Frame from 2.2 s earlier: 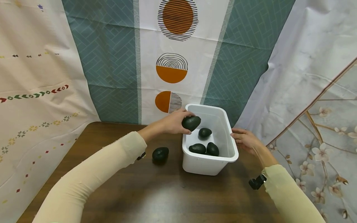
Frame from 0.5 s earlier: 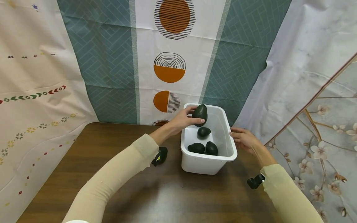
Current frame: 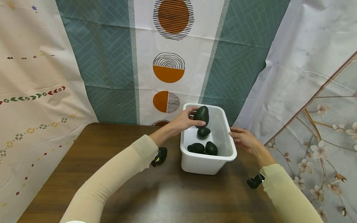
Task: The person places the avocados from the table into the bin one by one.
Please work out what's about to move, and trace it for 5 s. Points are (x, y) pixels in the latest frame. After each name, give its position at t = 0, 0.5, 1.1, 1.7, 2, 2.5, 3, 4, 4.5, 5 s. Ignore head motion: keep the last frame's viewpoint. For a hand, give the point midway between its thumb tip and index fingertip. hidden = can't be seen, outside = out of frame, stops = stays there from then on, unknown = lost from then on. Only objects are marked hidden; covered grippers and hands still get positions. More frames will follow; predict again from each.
dark green avocado: (201, 116) (200, 119) (196, 140) stops
left hand: (201, 116) (200, 117) (199, 115) (195, 118) (191, 118) (184, 119) (176, 121) (165, 136) (164, 142) (163, 148)

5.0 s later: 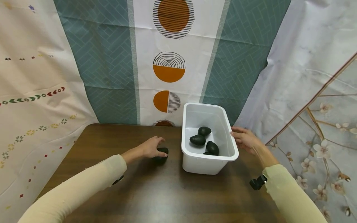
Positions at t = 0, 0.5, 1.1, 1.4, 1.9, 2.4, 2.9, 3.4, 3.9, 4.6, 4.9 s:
dark green avocado: (160, 154) (161, 153) (162, 153) (163, 152) (163, 150) (163, 148) (163, 145) (163, 142) (164, 137) (166, 129) (166, 127)
left hand: (164, 149) (164, 152) (163, 155) (164, 153) (164, 152) (163, 150) (164, 147) (165, 144) (165, 138) (168, 130) (167, 128)

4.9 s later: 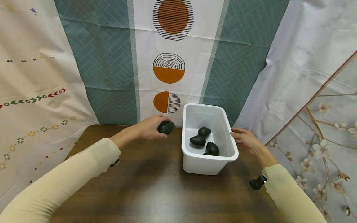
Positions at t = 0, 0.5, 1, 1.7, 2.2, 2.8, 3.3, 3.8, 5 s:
dark green avocado: (166, 128) (168, 125) (177, 120) (191, 122) (196, 125) (200, 127) (203, 126) (203, 118) (199, 115)
left hand: (167, 129) (171, 126) (179, 122) (192, 123) (198, 126) (201, 129) (205, 128) (203, 117) (197, 113)

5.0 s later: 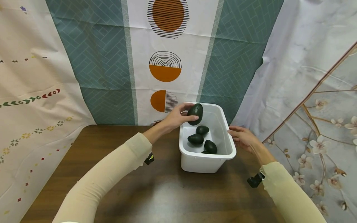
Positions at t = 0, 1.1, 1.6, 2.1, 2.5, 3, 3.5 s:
dark green avocado: (195, 114) (198, 151) stops
left hand: (194, 112) (194, 114) (193, 116) (188, 114) (180, 117) (174, 119) (166, 124)
right hand: (226, 130) (226, 130) (226, 129) (229, 128) (230, 128) (232, 128) (212, 123)

